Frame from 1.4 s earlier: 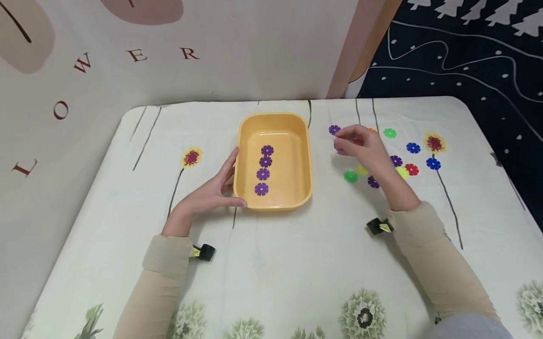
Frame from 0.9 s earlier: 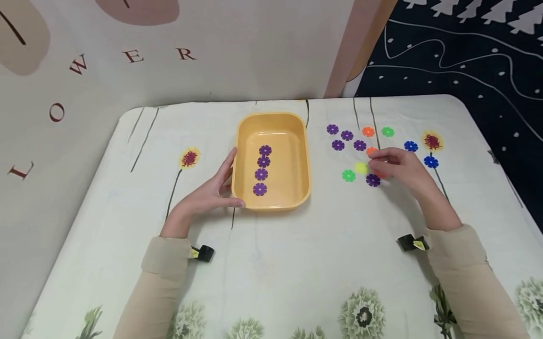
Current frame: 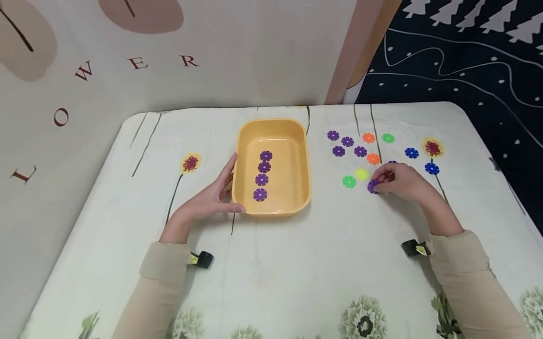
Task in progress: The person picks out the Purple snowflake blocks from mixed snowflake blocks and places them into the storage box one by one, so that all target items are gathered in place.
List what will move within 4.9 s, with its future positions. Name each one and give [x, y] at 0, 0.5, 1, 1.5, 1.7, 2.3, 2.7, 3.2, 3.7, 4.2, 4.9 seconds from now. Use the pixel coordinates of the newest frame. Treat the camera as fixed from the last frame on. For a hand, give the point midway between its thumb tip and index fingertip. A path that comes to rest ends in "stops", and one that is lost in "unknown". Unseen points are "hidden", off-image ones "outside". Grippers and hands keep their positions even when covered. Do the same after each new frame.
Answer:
purple snowflake block: [373, 186] [370, 183] [340, 151] [289, 139] [276, 139] [266, 143] stops
right hand: [367, 185] [364, 176] [338, 144] [286, 133] [273, 133] [262, 138] [263, 140] [263, 144] [259, 137] [290, 117] [333, 129]

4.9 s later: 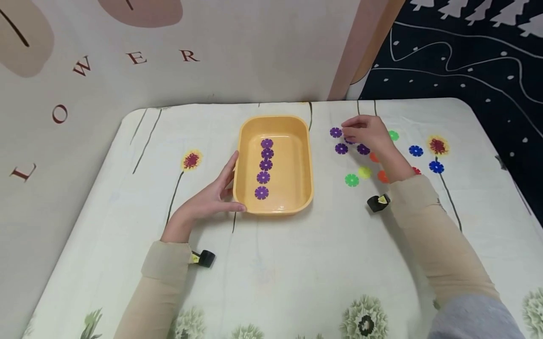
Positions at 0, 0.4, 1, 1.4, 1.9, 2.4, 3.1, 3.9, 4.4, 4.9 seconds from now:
purple snowflake block: [341, 149] [341, 149] [341, 150] [338, 150] [323, 139] [290, 149] [268, 193] [276, 192] stops
right hand: [336, 126] [338, 142] [337, 146] [335, 144] [320, 131] [286, 143] [261, 186] [267, 188] [267, 187] [269, 166]

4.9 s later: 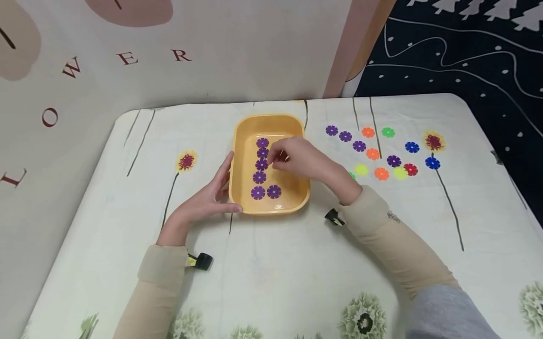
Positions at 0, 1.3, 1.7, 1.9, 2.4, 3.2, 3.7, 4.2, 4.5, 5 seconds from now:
dark purple snowflake block: [394, 161] [394, 161] [394, 161] [392, 161] [393, 161] [394, 159] [396, 159] [367, 146] [331, 142] [279, 162]
right hand: [264, 166] [385, 140] [388, 153] [386, 157] [385, 158] [382, 159] [389, 153] [361, 139] [327, 135] [273, 156]

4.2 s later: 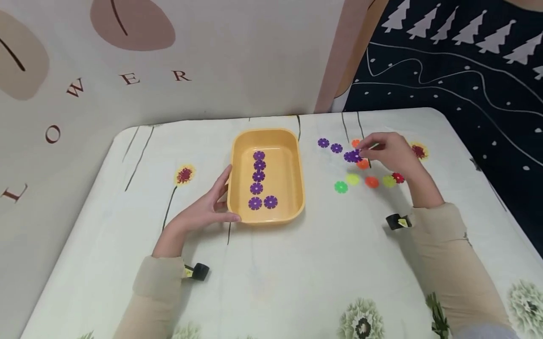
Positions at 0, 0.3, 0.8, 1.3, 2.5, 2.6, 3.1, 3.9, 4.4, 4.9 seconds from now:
dark purple snowflake block: [356, 155] [323, 153] [275, 173] [271, 188] stops
purple snowflake block: [349, 157] [349, 157] [349, 157] [349, 157] [349, 157] [349, 157] [349, 157] [349, 157] [350, 157] [337, 150]
right hand: [351, 150] [319, 146] [269, 167] [261, 183] [264, 172] [270, 165] [329, 147] [345, 155] [346, 153] [334, 147]

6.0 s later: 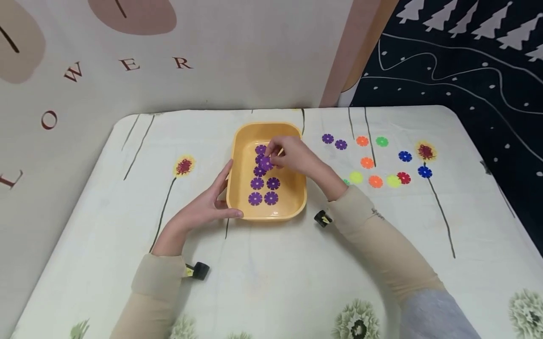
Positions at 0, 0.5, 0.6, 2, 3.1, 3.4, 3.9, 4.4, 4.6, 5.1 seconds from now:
purple snowflake block: [341, 144] [341, 144] [341, 144] [341, 144] [308, 136] [276, 148] [275, 156] stops
right hand: [262, 158] [267, 161] [267, 160] [337, 132] [303, 132] [272, 143] [268, 148] [267, 148] [271, 139] [311, 125]

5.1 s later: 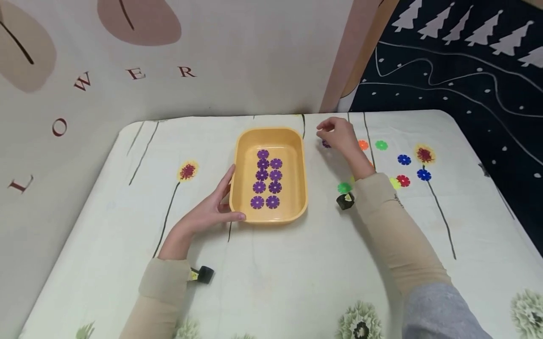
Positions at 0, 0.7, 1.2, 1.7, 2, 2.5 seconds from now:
purple snowflake block: [327, 143] [326, 143] [294, 133] [274, 142] [272, 147] hidden
right hand: [311, 130] [319, 137] [289, 128] [269, 138] [268, 141] unknown

